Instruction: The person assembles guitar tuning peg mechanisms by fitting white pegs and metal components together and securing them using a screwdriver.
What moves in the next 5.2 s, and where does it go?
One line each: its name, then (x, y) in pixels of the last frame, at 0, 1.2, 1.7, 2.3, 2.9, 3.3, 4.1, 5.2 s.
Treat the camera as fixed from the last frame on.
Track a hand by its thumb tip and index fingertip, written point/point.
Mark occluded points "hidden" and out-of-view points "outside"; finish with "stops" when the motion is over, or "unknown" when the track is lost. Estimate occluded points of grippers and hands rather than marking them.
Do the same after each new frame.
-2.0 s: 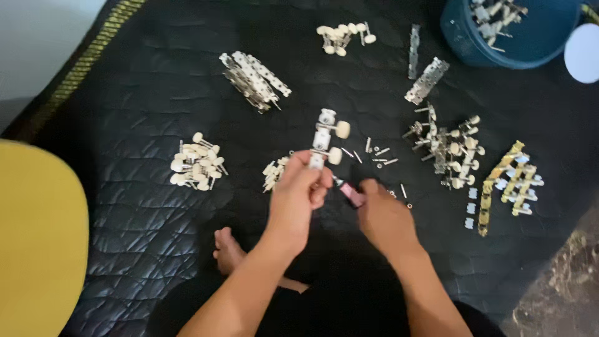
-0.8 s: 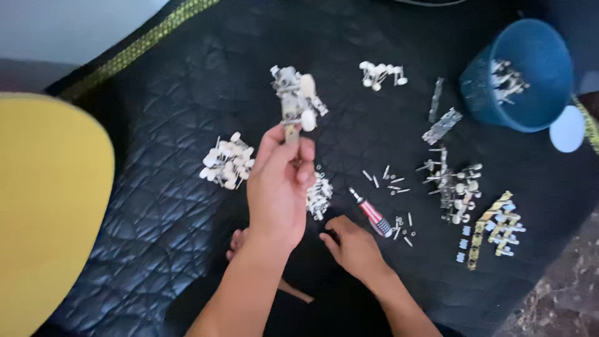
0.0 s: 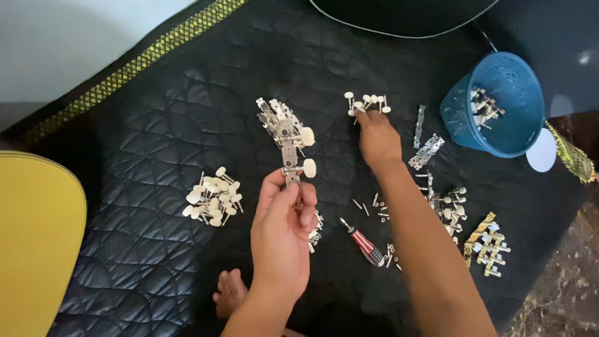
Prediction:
silver tuner plate with white pegs: (289, 154) (410, 232) (426, 243) (432, 244) (434, 247) (429, 241) (427, 238) (431, 247)
white tuning peg: (358, 107) (428, 265) (423, 269) (425, 272) (416, 267) (418, 273) (423, 273) (416, 270)
left hand: (296, 187)/(295, 178) (404, 267)/(404, 242) (406, 266)/(411, 259) (408, 270)/(411, 262) (407, 267)/(409, 260) (402, 264)/(405, 257) (413, 271)/(408, 285) (411, 270)/(412, 275)
right hand: (369, 131)/(358, 112) (429, 273)/(436, 268) (423, 279)/(431, 268) (421, 282)/(435, 273) (417, 283)/(421, 270) (419, 283)/(414, 266) (424, 284)/(432, 274) (429, 283)/(422, 272)

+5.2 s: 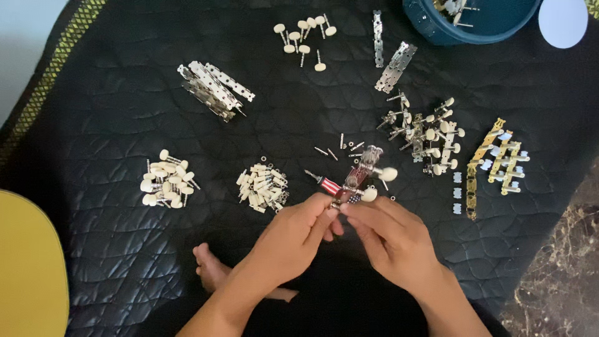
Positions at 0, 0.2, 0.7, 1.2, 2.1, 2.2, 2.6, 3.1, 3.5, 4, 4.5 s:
silver tuner plate with white pegs: (357, 178) (356, 173) (353, 185) (342, 166) (328, 150) (328, 150) (328, 150) (323, 148) (329, 148) (356, 173) (353, 173)
white tuning peg: (341, 208) (341, 205) (340, 209) (347, 200) (338, 188) (339, 188) (339, 187) (335, 186) (339, 190) (361, 215) (360, 218)
metal string post: hidden hidden hidden hidden hidden hidden hidden (371, 187) (369, 172) hidden hidden
left hand: (331, 210)/(342, 214) (331, 209)/(330, 220) (333, 212)/(329, 227) (329, 200)/(333, 213) (315, 192)/(328, 199) (316, 191)/(329, 200) (315, 192)/(329, 201) (314, 189)/(325, 207) (312, 190)/(323, 205) (336, 210)/(344, 226) (339, 213)/(346, 228)
right hand: (359, 219)/(345, 209) (354, 221)/(344, 207) (356, 223)/(345, 212) (369, 219)/(367, 195) (370, 194)/(371, 195) (369, 191)/(370, 193) (373, 184)/(371, 178) (370, 192)/(372, 192) (369, 178)/(367, 170) (358, 193)/(362, 187) (355, 195)/(357, 199)

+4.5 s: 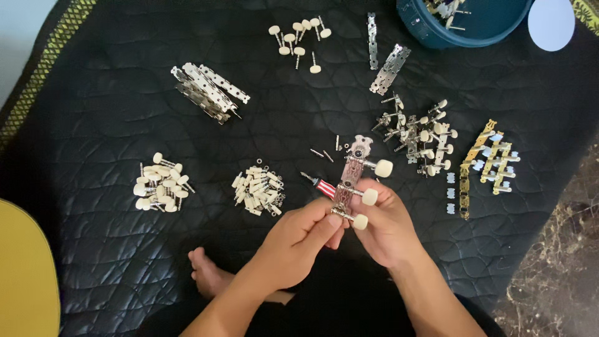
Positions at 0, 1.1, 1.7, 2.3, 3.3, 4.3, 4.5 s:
silver tuner plate with white pegs: (350, 176) (329, 153) (336, 160) (353, 167) (357, 170) (360, 180) (360, 180)
white tuning peg: (358, 221) (333, 192) (335, 195) hidden hidden (345, 216) (343, 217)
small metal gear: hidden hidden (361, 166) (334, 196) (330, 196) (342, 207) (336, 205)
left hand: (337, 217)/(344, 231) (314, 196)/(324, 204) (315, 196)/(307, 219) (322, 204)/(327, 210) (324, 208)/(331, 207) (328, 212)/(332, 223) (327, 211)/(327, 226)
right hand: (352, 198)/(354, 202) (371, 178)/(371, 170) (361, 174)/(363, 173) (347, 206)/(344, 197) (361, 200)/(338, 196) (355, 211)/(353, 206) (347, 214)/(341, 206)

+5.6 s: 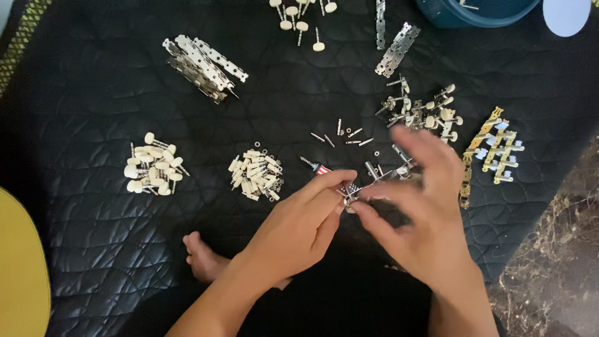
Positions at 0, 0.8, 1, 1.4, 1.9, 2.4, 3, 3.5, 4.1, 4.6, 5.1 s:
silver tuner plate with white pegs: (380, 179) (377, 184) (378, 185) (379, 182) (365, 189) (348, 172) (344, 171) (309, 143) (315, 145) (320, 149) (328, 153)
white tuning peg: hidden hidden hidden hidden hidden (363, 197) (360, 195) (334, 171) (336, 174) (339, 177) hidden
small metal gear: (349, 200) (346, 204) (348, 206) hidden hidden hidden hidden (316, 176) (319, 178) (322, 181) (328, 184)
tiny screw: hidden hidden hidden hidden hidden hidden hidden (372, 170) (373, 157) (363, 183) (334, 187)
left hand: (334, 206)/(336, 210) (334, 208)/(345, 211) (336, 211)/(357, 196) (339, 204)/(348, 197) (334, 211)/(351, 190) (337, 212)/(349, 188) (339, 209)/(347, 191) (317, 183)/(319, 166) (319, 184)/(322, 166) (322, 187)/(327, 168) (324, 194)/(335, 176)
right hand: (354, 201)/(354, 200) (351, 205)/(347, 183) (351, 209)/(348, 187) (350, 203)/(354, 180) (350, 205)/(356, 160) (348, 201)/(344, 169) (345, 201)/(350, 157) (375, 173)/(372, 167) (374, 162)/(375, 156) (360, 191)/(367, 183) (340, 195)/(337, 187)

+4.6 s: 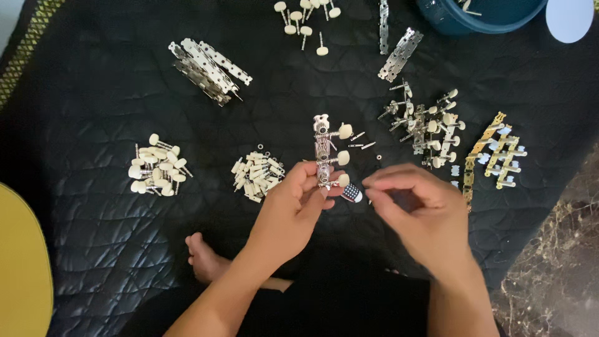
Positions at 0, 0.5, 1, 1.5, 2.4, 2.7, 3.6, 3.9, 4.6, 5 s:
silver tuner plate with white pegs: (323, 152) (331, 156) (336, 160) (338, 160) (346, 173) (350, 173) (341, 169) (330, 158) (297, 135) (297, 136)
American flag screwdriver: (346, 190) (346, 190) (346, 190) (346, 190) (346, 190) (346, 190) (346, 190) (346, 190) (399, 187) (349, 211)
white tuning peg: (342, 180) hidden hidden hidden (356, 195) (357, 196) (352, 195) (345, 187) (318, 165) (317, 166)
small metal gear: (325, 183) (330, 187) (330, 189) (331, 188) hidden hidden hidden (327, 190) (301, 168) (301, 168)
tiny screw: (365, 186) (336, 190) (329, 189) (330, 189) hidden hidden hidden hidden hidden hidden
left hand: (324, 190)/(329, 171) (326, 197)/(338, 179) (326, 202)/(339, 179) (327, 202)/(338, 179) (335, 206)/(342, 189) (336, 206)/(345, 190) (337, 206)/(346, 177) (327, 196)/(339, 179) (298, 177)/(310, 156) (296, 179)/(309, 157)
right hand: (363, 194)/(369, 187) (342, 198)/(340, 190) (338, 194)/(335, 189) (340, 195)/(337, 192) (341, 204)/(352, 174) (343, 202)/(346, 177) (339, 210)/(342, 172) (365, 164)/(355, 162) (398, 204)/(420, 176) (366, 229)/(359, 207)

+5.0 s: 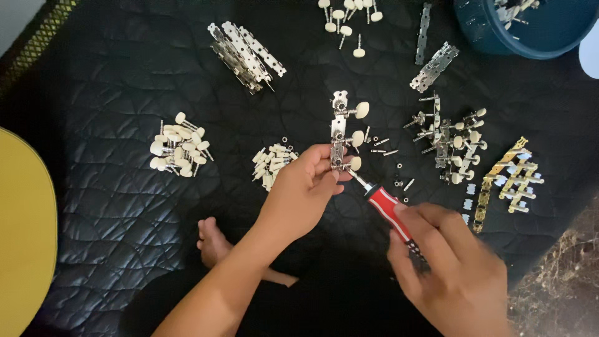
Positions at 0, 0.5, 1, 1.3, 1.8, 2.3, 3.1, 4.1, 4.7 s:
silver tuner plate with white pegs: (338, 131) (340, 136) (344, 136) (352, 142) (349, 142) (351, 143) (345, 132) stops
American flag screwdriver: (390, 212) (385, 213) (385, 211) (387, 216) (385, 211) (387, 211) (377, 199) (360, 198) (363, 196)
white tuning peg: (354, 164) (354, 169) (356, 168) (354, 170) (349, 167) (351, 168) (340, 156) hidden hidden
metal string post: hidden hidden hidden hidden hidden (328, 151) (318, 140) (314, 137) (313, 138)
left hand: (331, 174)/(346, 154) (331, 176)/(348, 160) (333, 178)/(350, 159) (332, 181)/(349, 162) (329, 178)/(340, 159) (328, 181)/(345, 163) (321, 172)/(335, 151) (321, 164)/(332, 138) (314, 169)/(328, 140)
right hand: (400, 232)/(398, 209) (395, 230)/(394, 207) (393, 228)/(391, 204) (387, 236)/(397, 204) (381, 251)/(415, 214) (388, 236)/(406, 208) (377, 238)/(403, 199) (356, 210)/(370, 194) (355, 207)/(366, 189)

